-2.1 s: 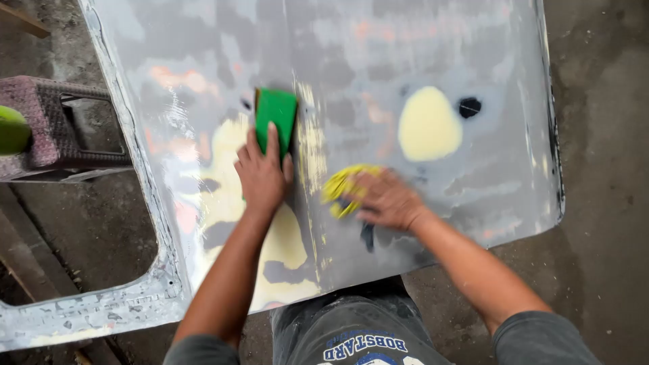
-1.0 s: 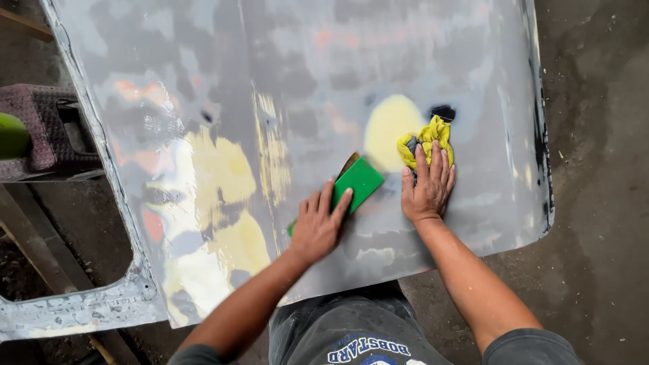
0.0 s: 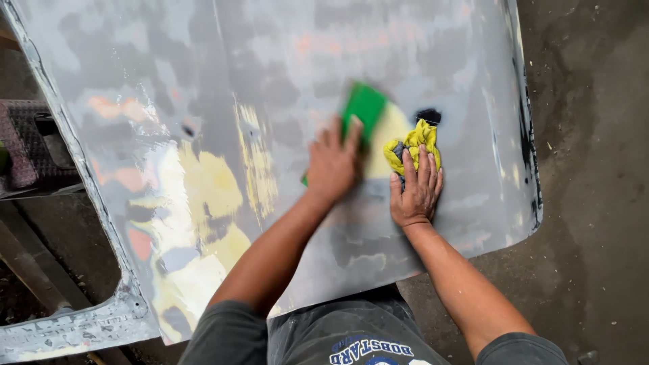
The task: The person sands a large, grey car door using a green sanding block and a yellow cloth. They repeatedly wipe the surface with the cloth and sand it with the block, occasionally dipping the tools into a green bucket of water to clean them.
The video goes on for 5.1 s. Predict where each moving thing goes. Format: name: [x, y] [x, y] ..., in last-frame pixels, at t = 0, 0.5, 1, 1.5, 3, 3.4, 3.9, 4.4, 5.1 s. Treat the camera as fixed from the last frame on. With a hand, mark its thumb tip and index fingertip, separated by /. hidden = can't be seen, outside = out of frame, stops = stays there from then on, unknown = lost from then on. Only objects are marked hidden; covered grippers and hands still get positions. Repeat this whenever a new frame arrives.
green sanding block: [351, 127] [368, 126] [326, 156] [326, 269] [348, 245] [423, 264] [339, 290] [328, 261] [323, 261]
yellow and grey cloth: [413, 149] [417, 150] [416, 153] [309, 160] [517, 188] [517, 185] [514, 185] [470, 197] [405, 205]
left hand: [359, 150]/[353, 119] [363, 156]/[370, 124] [337, 185]/[322, 148] [332, 297]/[327, 267] [363, 263]/[345, 244] [418, 277]/[432, 259] [358, 301]/[336, 285] [345, 279]/[324, 258] [333, 283]/[323, 256]
right hand: [394, 175]/[406, 151] [397, 178]/[409, 154] [391, 178]/[405, 153] [305, 199]/[298, 172] [499, 206]/[518, 182] [498, 204]/[514, 179] [498, 206]/[510, 179] [457, 220]/[464, 194] [397, 233]/[397, 206]

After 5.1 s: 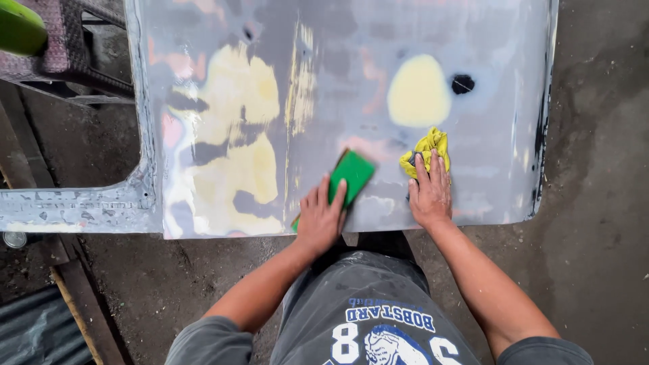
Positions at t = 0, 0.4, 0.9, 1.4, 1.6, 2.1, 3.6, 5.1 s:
green sanding block: [340, 188] [335, 80] [346, 116] [355, 206] [326, 166] [336, 165] [478, 88] [349, 149]
yellow and grey cloth: [425, 155] [427, 155] [428, 157] [498, 188] [411, 160] [496, 176] [539, 171] [501, 107]
left hand: [344, 212]/[343, 181] [346, 110]/[338, 75] [350, 143]/[349, 108] [343, 226]/[361, 201] [333, 192]/[330, 160] [340, 190]/[336, 159] [478, 114]/[485, 80] [366, 186]/[365, 155]
right hand: [411, 182]/[418, 155] [413, 183]/[420, 156] [413, 185]/[420, 159] [472, 190]/[499, 181] [384, 185]/[401, 160] [462, 183]/[483, 169] [532, 187]/[545, 169] [474, 134]/[493, 103]

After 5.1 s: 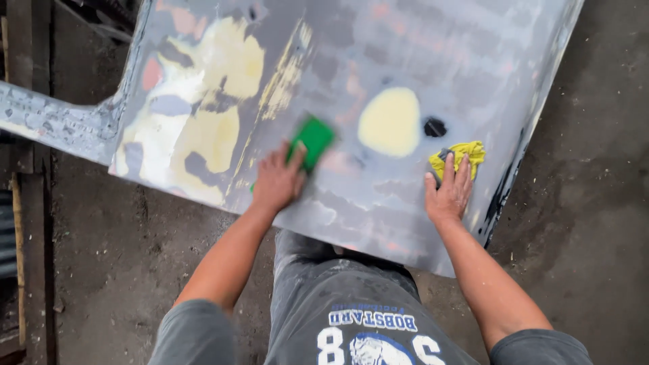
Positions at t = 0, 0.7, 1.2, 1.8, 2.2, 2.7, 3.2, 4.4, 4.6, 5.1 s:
green sanding block: [301, 150] [288, 150] [276, 158] [276, 158] [276, 158] [276, 158] [283, 132] [416, 57] [404, 67] [391, 22]
yellow and grey cloth: [456, 161] [339, 198] [204, 168] [211, 153] [198, 166] [195, 122] [235, 122] outside outside [225, 24]
left hand: [306, 190]/[314, 160] [293, 184]/[285, 143] [188, 173]/[198, 168] [165, 154]/[175, 151] [157, 154]/[172, 151] [194, 164]/[170, 122] [254, 160]/[245, 130] [257, 1]/outside [356, 11]/outside [236, 63]/[233, 29]
right hand: [426, 178]/[450, 156] [331, 190]/[347, 184] [232, 181]/[224, 172] [286, 175]/[281, 171] [268, 187]/[264, 181] [286, 193]/[320, 171] [280, 163]/[296, 127] [397, 84]/[424, 59] [387, 94]/[412, 70] [379, 53]/[400, 23]

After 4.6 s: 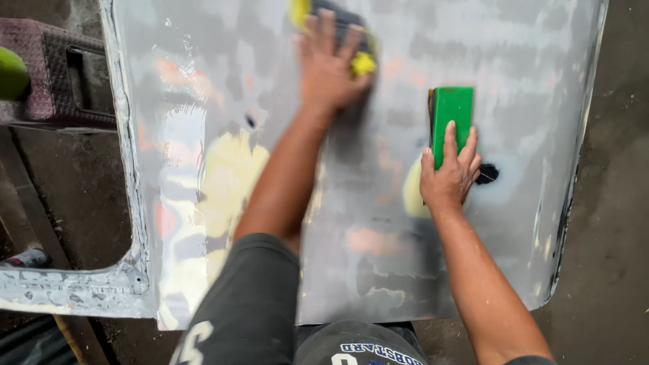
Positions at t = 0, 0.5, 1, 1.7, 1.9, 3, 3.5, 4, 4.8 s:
green sanding block: [450, 134] [423, 90] [344, 156] [358, 118] [345, 67] [362, 44] [374, 167] [396, 125] [431, 64]
yellow and grey cloth: [335, 35] [227, 143] [229, 105] [248, 93] [251, 91] [267, 102] [270, 100] [271, 103] [268, 99]
left hand: [367, 73]/[356, 25] [252, 176]/[236, 142] [266, 132]/[236, 97] [289, 117]/[264, 85] [286, 115]/[267, 84] [301, 132]/[286, 99] stops
right hand: [427, 153]/[453, 123] [407, 112]/[426, 76] [341, 183]/[347, 149] [353, 145]/[359, 108] [336, 105]/[346, 60] [350, 77]/[358, 32] [378, 195]/[367, 164] [393, 159]/[393, 121] [411, 97]/[430, 58]

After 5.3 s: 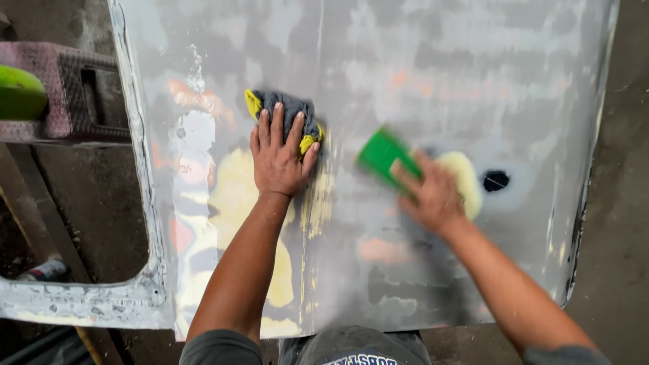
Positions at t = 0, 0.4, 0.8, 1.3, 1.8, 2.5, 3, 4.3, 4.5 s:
green sanding block: [398, 168] [362, 183] [375, 211] [351, 221] [257, 259] [253, 264] [249, 296] [225, 91] [254, 146]
yellow and grey cloth: [284, 117] [281, 127] [298, 241] [224, 202] [177, 267] [176, 319] [171, 277] [168, 172] [166, 177]
left hand: [315, 142]/[301, 112] [313, 156]/[300, 125] [316, 272]/[312, 241] [264, 223]/[241, 193] [213, 285]/[193, 256] [206, 346]/[195, 316] [204, 297]/[187, 270] [197, 194]/[177, 164] [196, 201]/[174, 171]
right hand: [403, 200]/[394, 168] [364, 204]/[361, 170] [370, 236]/[369, 207] [344, 243]/[347, 216] [254, 278]/[250, 253] [251, 282]/[247, 258] [249, 316]/[236, 294] [229, 129]/[214, 92] [263, 176]/[244, 141]

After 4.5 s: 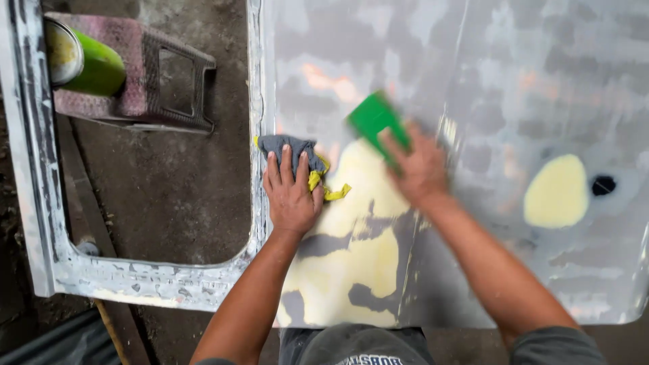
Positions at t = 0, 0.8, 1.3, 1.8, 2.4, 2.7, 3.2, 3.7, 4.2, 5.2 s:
green sanding block: [389, 137] [426, 58] [422, 77] [316, 210] [312, 212] [348, 276] [342, 291] [374, 264] [404, 237] [361, 226]
yellow and grey cloth: [294, 160] [296, 159] [297, 166] [292, 261] [290, 278] [285, 294] [282, 282] [281, 286] [291, 278] [292, 230]
left hand: [319, 186]/[304, 155] [322, 187]/[309, 151] [323, 200]/[312, 164] [314, 294]/[303, 262] [313, 312]/[302, 282] [309, 324]/[300, 293] [308, 303]/[293, 277] [308, 313]/[290, 285] [327, 294]/[305, 271] [326, 251]/[306, 226]
right hand: [389, 167]/[384, 131] [403, 79]/[419, 40] [410, 99]/[421, 60] [328, 236]/[307, 211] [320, 234]/[310, 210] [349, 294]/[344, 271] [343, 310]/[336, 289] unknown

